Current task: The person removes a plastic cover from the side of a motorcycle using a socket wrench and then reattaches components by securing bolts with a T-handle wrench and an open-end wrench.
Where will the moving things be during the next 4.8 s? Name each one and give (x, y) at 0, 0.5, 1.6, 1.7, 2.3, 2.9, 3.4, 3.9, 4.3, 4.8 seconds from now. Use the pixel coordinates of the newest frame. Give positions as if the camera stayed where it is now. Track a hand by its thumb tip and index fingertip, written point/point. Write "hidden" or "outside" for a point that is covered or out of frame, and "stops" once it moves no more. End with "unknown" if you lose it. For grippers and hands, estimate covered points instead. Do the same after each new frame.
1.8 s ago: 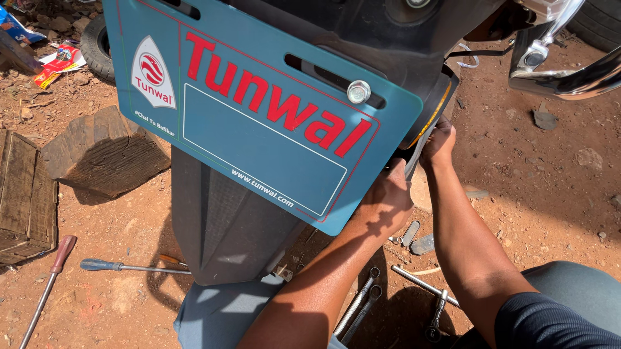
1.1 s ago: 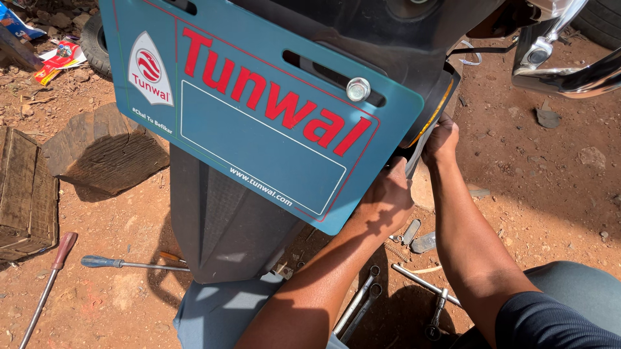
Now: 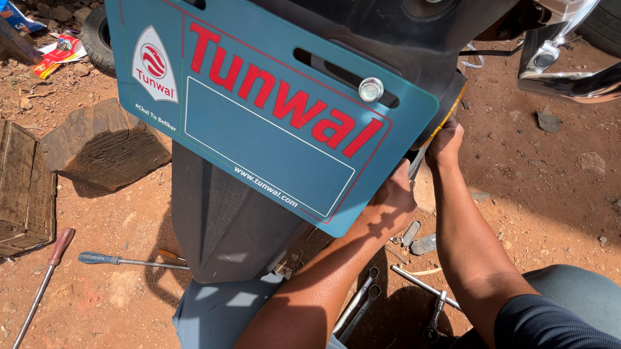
grey and black plastic swingarm cover: (425, 148) (424, 147) (425, 142) (426, 142) (429, 121) (427, 151) (411, 156) (396, 144) (394, 137) (384, 136)
chrome T-handle socket wrench: (442, 298) (442, 298) (442, 298) (442, 298) (442, 298) (442, 298) (436, 306) (445, 262) (473, 139) (449, 140)
left hand: (414, 186)/(404, 171) (412, 185)/(404, 171) (411, 182)/(404, 167) (411, 182)/(404, 167) (409, 180)/(397, 163) (403, 183)/(393, 170) (391, 183)/(369, 177) (372, 185)/(347, 177) (372, 182)/(350, 176) (360, 183)/(341, 177)
right hand: (433, 113)/(428, 110) (429, 117)/(426, 108) (431, 117)/(427, 107) (431, 117)/(427, 107) (426, 116)/(425, 108) (461, 220)/(455, 207) (439, 310)/(431, 295) (446, 274)/(433, 261) (457, 142)/(459, 135) (439, 148)/(443, 141)

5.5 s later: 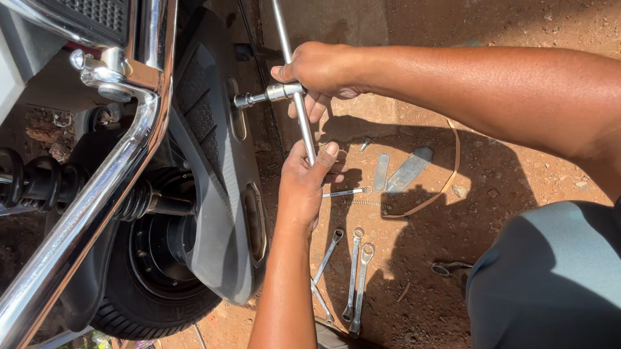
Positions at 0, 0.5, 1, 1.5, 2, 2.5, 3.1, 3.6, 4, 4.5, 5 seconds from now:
grey and black plastic swingarm cover: (218, 163) (218, 163) (218, 163) (218, 163) (218, 163) (218, 163) (218, 163) (219, 176) (229, 197) (212, 180) (191, 159)
chrome T-handle socket wrench: (291, 90) (285, 91) (288, 93) (285, 79) (293, 90) (284, 90) (289, 94) (288, 80) (301, 78) (321, 116) (294, 81)
left hand: (325, 147)/(321, 141) (270, 115)/(290, 133) (244, 82)/(263, 86) (249, 78)/(260, 75) (254, 80)/(264, 83) (245, 86)/(261, 87) (247, 83)/(274, 91) (222, 231)/(172, 233) (231, 233)/(222, 223) (239, 223)/(257, 215) (222, 209)/(264, 216)
right hand: (275, 69)/(294, 94) (301, 103)/(298, 94) (310, 180)/(303, 182) (289, 50)/(247, 53) (302, 84)/(292, 63) (297, 103)/(287, 76) (312, 115)/(283, 72) (284, 90)/(306, 85) (287, 57)/(318, 81) (282, 55)/(293, 62) (306, 85)/(289, 55)

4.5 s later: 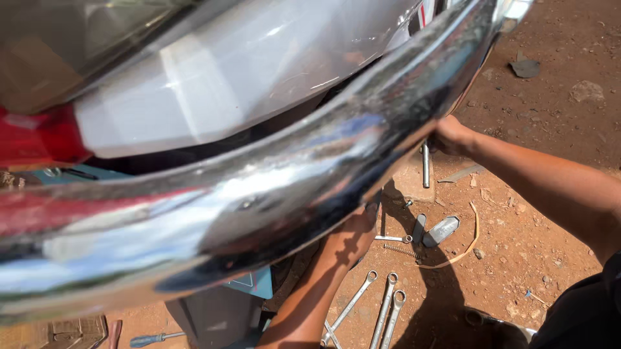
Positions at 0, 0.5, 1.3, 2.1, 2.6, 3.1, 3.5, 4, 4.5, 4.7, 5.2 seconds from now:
grey and black plastic swingarm cover: (373, 152) (378, 130) (374, 126) (377, 128) (378, 128) (376, 130) (377, 129) (378, 128) stops
chrome T-handle socket wrench: (426, 155) (422, 126) (427, 115) (423, 118) (426, 122) (428, 127) (426, 119) (429, 120) (429, 120) (430, 120) (425, 119)
left hand: (368, 196)/(363, 205) (364, 178)/(379, 203) (371, 198)/(369, 180) (374, 202)/(375, 188) (381, 192)/(377, 189) (373, 193)/(369, 173) (379, 193)/(372, 175) (381, 194)/(374, 178) (386, 194)/(378, 180) (386, 194)/(377, 182) (386, 195)/(377, 186)
right hand: (415, 113)/(411, 122) (416, 136)/(419, 114) (417, 95)/(419, 112) (415, 99)/(417, 115) (440, 87)/(437, 98) (422, 101)/(405, 138) (427, 120)/(428, 96) (417, 127)/(422, 112) (444, 113)/(434, 105) (433, 110)/(428, 113) (424, 125)/(419, 121)

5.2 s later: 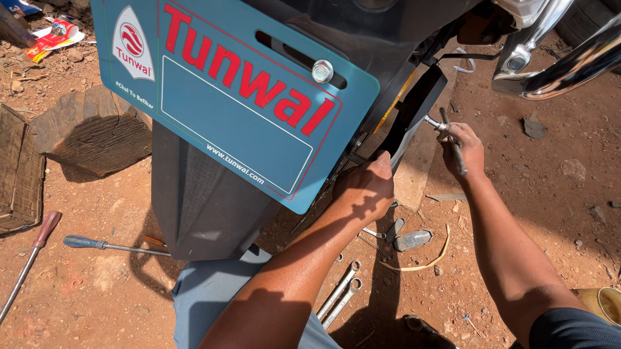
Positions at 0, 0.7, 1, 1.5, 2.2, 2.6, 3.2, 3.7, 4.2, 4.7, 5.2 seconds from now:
grey and black plastic swingarm cover: (415, 115) (395, 148) (440, 103) stops
chrome T-handle socket wrench: (447, 131) (437, 148) (449, 135) (436, 138) (423, 151) (443, 139) (424, 155) (434, 144) (440, 141) (432, 149) (433, 142)
left hand: (390, 184)/(383, 174) (373, 171)/(359, 140) (442, 177)/(431, 178) (431, 125)/(416, 137) (418, 122)/(412, 123) (420, 122)/(416, 123) (424, 122)/(417, 119) (425, 122)/(419, 119) (420, 126)/(420, 126) stops
right hand: (443, 137)/(441, 130) (434, 144)/(436, 125) (444, 136)/(444, 123) (446, 130)/(437, 116) (407, 170)/(402, 162) (464, 145)/(449, 116) (383, 188)/(388, 204) (440, 133)/(434, 144) (448, 153)/(459, 119) (433, 143)/(414, 161) (440, 134)/(433, 147)

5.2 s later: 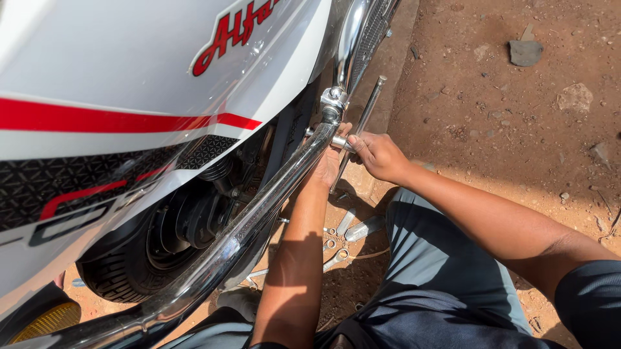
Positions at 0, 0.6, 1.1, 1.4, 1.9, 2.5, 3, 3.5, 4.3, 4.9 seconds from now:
chrome T-handle socket wrench: (347, 143) (350, 144) (350, 149) (350, 147) (347, 151) (350, 142) (348, 144) (347, 151) (319, 157) (306, 153)
left hand: (330, 126)/(337, 123) (331, 127)/(333, 118) (331, 133)/(334, 124) (333, 131)/(327, 121) (335, 134)/(338, 127) (334, 134)/(333, 128) (335, 127)/(335, 125) (331, 134)/(337, 135) (309, 144)/(316, 148) (297, 153)/(303, 146)
right hand: (348, 139)/(351, 147) (355, 165)/(356, 122) (345, 138)/(337, 152) (361, 151)/(368, 122) (350, 132)/(340, 157) (348, 139)/(353, 137) (351, 137)/(343, 148) (354, 142)/(345, 144) (330, 175)/(332, 156) (324, 173)/(323, 149)

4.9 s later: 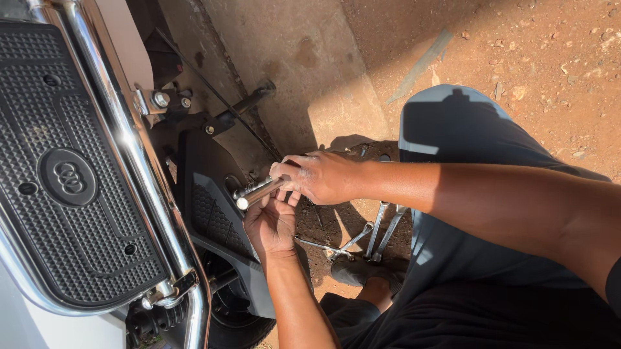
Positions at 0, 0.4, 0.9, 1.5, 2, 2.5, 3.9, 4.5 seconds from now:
chrome T-handle socket wrench: (267, 187) (281, 175) (279, 177) (280, 168) (299, 148) (288, 156) (297, 143) (288, 141)
left hand: (259, 194)/(263, 174) (250, 186)/(252, 169) (251, 185)/(254, 173) (258, 168)/(269, 156) (256, 160)/(267, 157) (256, 150)/(264, 151) (255, 136)/(257, 137) (249, 140)/(253, 131)
right hand: (299, 187)/(276, 171) (295, 183)/(281, 191) (289, 184)/(271, 178) (242, 167)/(223, 133) (252, 79)/(262, 78) (338, 246)/(332, 241) (287, 122)/(244, 114) (273, 123)/(242, 123)

